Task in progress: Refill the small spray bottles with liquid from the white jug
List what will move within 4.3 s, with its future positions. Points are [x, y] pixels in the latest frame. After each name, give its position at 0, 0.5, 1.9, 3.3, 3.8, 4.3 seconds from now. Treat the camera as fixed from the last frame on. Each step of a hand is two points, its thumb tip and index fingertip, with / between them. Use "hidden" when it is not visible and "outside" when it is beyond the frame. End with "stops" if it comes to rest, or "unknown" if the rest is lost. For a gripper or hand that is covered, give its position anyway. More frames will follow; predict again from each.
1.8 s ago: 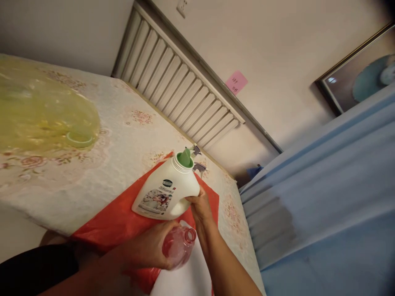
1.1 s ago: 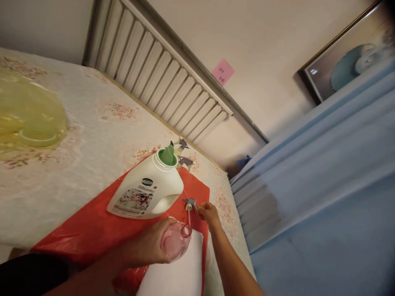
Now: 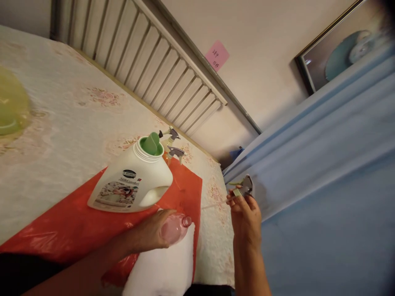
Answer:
pink spray bottle: [175, 228] [174, 227] [171, 229] [171, 229] [173, 228] [187, 222]
grey trigger spray head: [243, 187] [210, 206] [196, 219] [195, 218] [196, 216] [213, 209]
left hand: [174, 241]/[182, 217] [172, 241]/[181, 215] [168, 244]/[179, 217] [166, 244]/[177, 215] [172, 242]/[178, 214] [160, 242]/[173, 212]
right hand: [238, 195]/[238, 189] [202, 213]/[204, 203] [181, 222]/[188, 215] [184, 220]/[183, 216] [165, 235]/[180, 219] [190, 218]/[193, 213]

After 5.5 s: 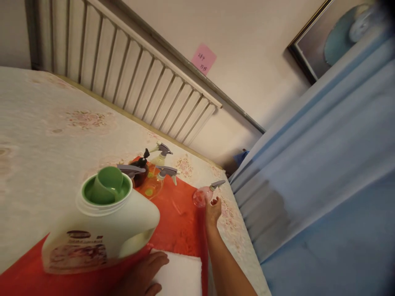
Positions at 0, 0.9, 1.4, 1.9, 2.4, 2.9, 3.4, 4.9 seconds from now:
yellow spray bottle: [150, 187] [153, 187] [155, 188] [173, 246] outside [160, 294] outside outside
grey trigger spray head: [167, 173] [172, 173] [174, 174] [211, 209] [208, 247] [207, 250] [207, 247] [259, 240]
left hand: [150, 280]/[167, 260] [153, 287]/[167, 263] [152, 286]/[168, 261] [167, 276]/[161, 231] [167, 293]/[170, 243] outside/[172, 246] outside/[175, 260] outside

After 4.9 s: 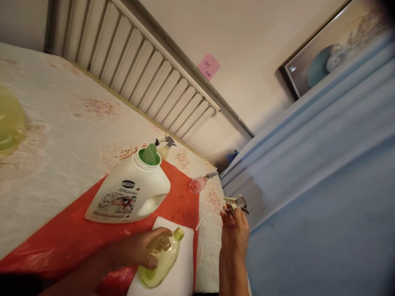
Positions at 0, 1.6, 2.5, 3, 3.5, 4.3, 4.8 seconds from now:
white jug with green spout: [130, 189] [119, 190] [117, 188] [110, 169] [181, 173] [206, 235] [201, 240]
yellow spray bottle: [159, 259] [143, 258] [145, 254] [146, 253] [145, 240] [143, 210] [142, 209]
grey trigger spray head: [238, 204] [167, 214] [167, 214] [167, 214] [167, 214] [167, 214] hidden
left hand: [156, 268]/[174, 237] [137, 275]/[158, 238] [136, 275]/[158, 236] [137, 276]/[157, 237] [137, 258]/[155, 226] [151, 218]/[146, 198] [147, 218]/[147, 194]
right hand: [235, 206]/[231, 205] [145, 198]/[147, 181] [141, 197]/[142, 179] [142, 175]/[143, 163] [208, 176]/[212, 172] [223, 221]/[218, 213] [214, 226]/[203, 216]

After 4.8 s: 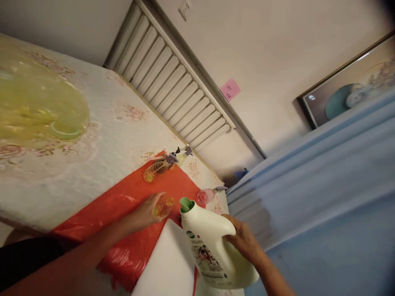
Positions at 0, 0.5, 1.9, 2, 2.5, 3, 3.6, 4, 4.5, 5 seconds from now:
right hand: [226, 236]/[216, 224] [224, 234]/[217, 229] [222, 226]/[215, 220] stops

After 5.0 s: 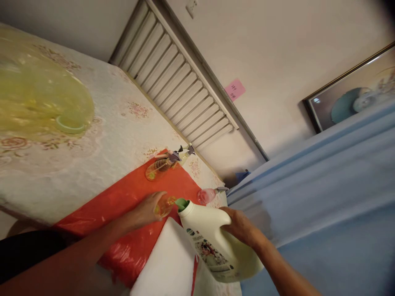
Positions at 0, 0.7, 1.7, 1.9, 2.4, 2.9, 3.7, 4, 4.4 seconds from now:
white jug with green spout: [215, 242] [216, 243] [214, 244] [212, 246] [213, 224] [180, 187] [158, 183] stops
yellow spray bottle: [164, 206] [164, 206] [164, 205] [164, 207] [168, 211] [171, 248] [173, 242] [176, 241] hidden
grey trigger spray head: hidden hidden hidden hidden [186, 216] [186, 216] [190, 213] [191, 212] [221, 243]
left hand: [168, 212]/[168, 193] [162, 214]/[167, 193] [162, 215]/[167, 192] [159, 215]/[166, 192] [168, 219]/[170, 197] [159, 271]/[177, 234] [158, 257]/[179, 227] [164, 253]/[180, 225] unknown
right hand: [224, 226]/[217, 220] [225, 227]/[217, 220] [222, 229]/[217, 223] [222, 233]/[216, 227] [227, 218]/[227, 216] [196, 193]/[195, 182] unknown

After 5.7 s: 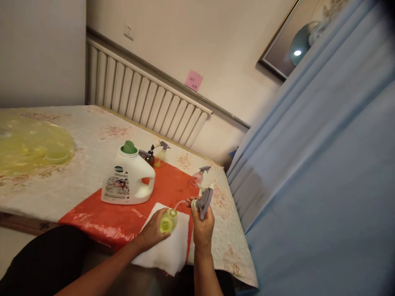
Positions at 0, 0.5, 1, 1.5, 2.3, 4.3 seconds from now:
grey trigger spray head: [204, 201] [179, 206] [176, 204] [178, 206] stops
right hand: [193, 205]/[194, 200] [174, 215]/[173, 208] [172, 214]/[170, 209] [171, 213]/[174, 212] [175, 212]/[174, 209] [172, 213]/[178, 213]

